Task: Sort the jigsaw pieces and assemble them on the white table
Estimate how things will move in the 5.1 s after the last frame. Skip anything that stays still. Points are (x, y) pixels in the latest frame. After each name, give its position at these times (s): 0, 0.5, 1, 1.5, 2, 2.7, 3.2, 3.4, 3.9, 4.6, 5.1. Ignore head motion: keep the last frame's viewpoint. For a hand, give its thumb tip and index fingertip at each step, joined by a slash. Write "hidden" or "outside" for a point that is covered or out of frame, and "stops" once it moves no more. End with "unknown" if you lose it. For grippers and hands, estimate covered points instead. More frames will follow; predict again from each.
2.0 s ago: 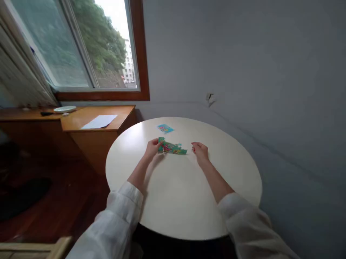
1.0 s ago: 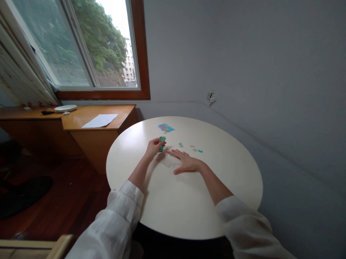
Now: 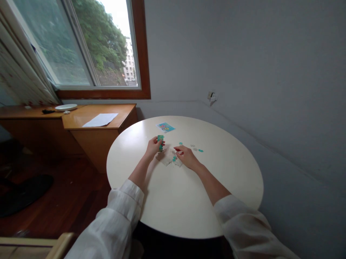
jigsaw puzzle pieces: (172, 158) (171, 156) (171, 155) (171, 155) (172, 153) (171, 151) (172, 153) (172, 153) (174, 151) (174, 150) (172, 153)
left hand: (165, 139)/(163, 140) (165, 143)/(164, 142) (168, 147)/(166, 144) (170, 147)/(168, 144) (167, 145)/(168, 144) (171, 152)/(171, 147) (170, 156)/(172, 151) (170, 155)/(170, 154) (168, 153)/(171, 151) (172, 147)/(171, 148) (169, 145)/(169, 146)
right hand: (176, 152)/(172, 148) (170, 162)/(169, 150) (172, 159)/(169, 149) (168, 163)/(171, 145) (174, 159)/(169, 146) (174, 156)/(171, 150) (174, 151)/(170, 152) (174, 150)/(171, 150) (171, 154)/(171, 143) (178, 148)/(173, 146) (175, 148)/(174, 149)

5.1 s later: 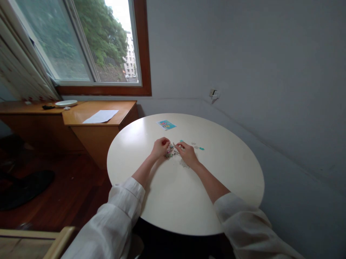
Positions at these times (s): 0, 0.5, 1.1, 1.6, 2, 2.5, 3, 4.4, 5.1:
jigsaw puzzle pieces: (173, 150) (174, 151) (176, 152) (175, 150) (176, 151) (176, 152) (175, 148) (178, 142) (178, 142)
left hand: (170, 143)/(170, 144) (173, 144)/(171, 145) (177, 148)/(176, 149) (174, 144)/(172, 146) (174, 143)/(172, 146) (170, 140)/(166, 146) (166, 146)/(166, 142) (167, 151)/(172, 152) (170, 164)/(170, 154)
right hand: (176, 146)/(175, 147) (178, 145)/(176, 142) (179, 145)/(176, 141) (177, 146)/(176, 141) (179, 142)/(181, 147) (182, 142)/(180, 143) (178, 151)/(180, 142) (189, 151)/(182, 150) (186, 164)/(188, 152)

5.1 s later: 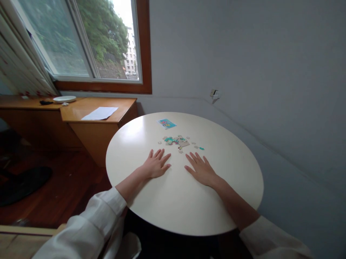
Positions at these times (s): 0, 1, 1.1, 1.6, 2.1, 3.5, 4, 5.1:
left hand: (170, 164)/(170, 153) (171, 161)/(172, 154) (171, 159)/(171, 154) (172, 150)/(174, 143) (177, 144)/(177, 144) (172, 149)/(173, 149) (173, 147)/(174, 144) (176, 141)/(175, 141)
right hand: (186, 164)/(188, 152) (188, 158)/(187, 153) (186, 152)/(187, 149) (178, 146)/(178, 146) (180, 139)/(179, 146) (176, 149)/(173, 143) (178, 140)/(178, 137) (176, 144)/(177, 142)

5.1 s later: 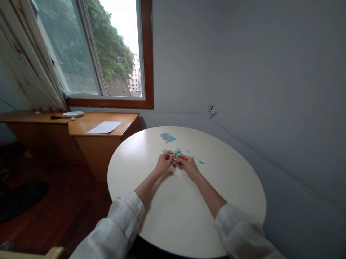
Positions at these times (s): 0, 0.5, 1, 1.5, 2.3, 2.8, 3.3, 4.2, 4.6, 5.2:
left hand: (176, 156)/(175, 156) (174, 157)/(174, 155) (174, 160)/(175, 157) (178, 161)/(176, 159) (172, 163)/(176, 161) (172, 162)/(176, 161) (171, 162)/(175, 161) (167, 150)/(171, 150) (167, 149)/(170, 148) (171, 151)/(173, 148)
right hand: (176, 159)/(177, 157) (177, 160)/(176, 158) (176, 161)/(177, 160) (175, 160)/(177, 159) (178, 163)/(178, 160) (179, 163)/(178, 161) (180, 163)/(178, 161) (185, 150)/(180, 148) (175, 152)/(175, 144) (176, 150)/(175, 147)

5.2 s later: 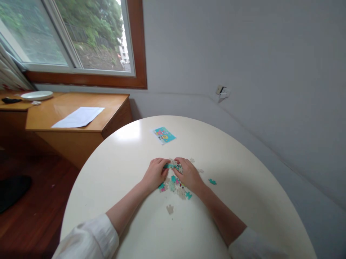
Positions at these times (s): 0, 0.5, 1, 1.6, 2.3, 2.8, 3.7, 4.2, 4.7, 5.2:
jigsaw puzzle pieces: (174, 175) (172, 177) (173, 181) (176, 200) (174, 211) (176, 217) (174, 214) (175, 217) (178, 209) (175, 202)
left hand: (167, 170)/(171, 164) (164, 168)/(169, 167) (163, 169)/(169, 167) (156, 192)/(165, 189) (170, 216)/(173, 212) (173, 221)/(172, 223) (171, 221)/(173, 223) (172, 225)/(171, 231) (166, 210)/(168, 212) (162, 207)/(166, 205)
right hand: (175, 169)/(173, 162) (176, 166)/(174, 168) (181, 170)/(180, 176) (186, 196)/(180, 186) (176, 218)/(171, 212) (183, 218)/(180, 224) (176, 222)/(175, 220) (177, 220)/(178, 223) (187, 207)/(182, 203) (178, 214)/(178, 198)

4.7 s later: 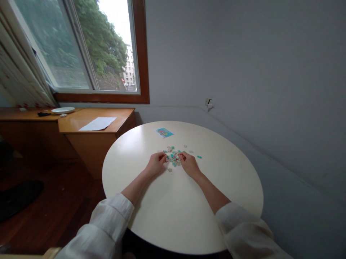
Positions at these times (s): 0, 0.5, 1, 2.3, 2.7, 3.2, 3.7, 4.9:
left hand: (167, 156)/(169, 159) (165, 158)/(168, 158) (166, 161)/(166, 153) (166, 163)/(168, 162) (166, 162)/(169, 161) (167, 161)/(170, 161) (162, 156)/(165, 155) (165, 160)/(168, 159)
right hand: (179, 156)/(177, 157) (174, 163)/(175, 157) (178, 157)/(177, 153) (184, 152)/(182, 156) (185, 155)/(181, 149) (174, 160)/(173, 153) (176, 159)/(174, 156) (176, 156)/(179, 163)

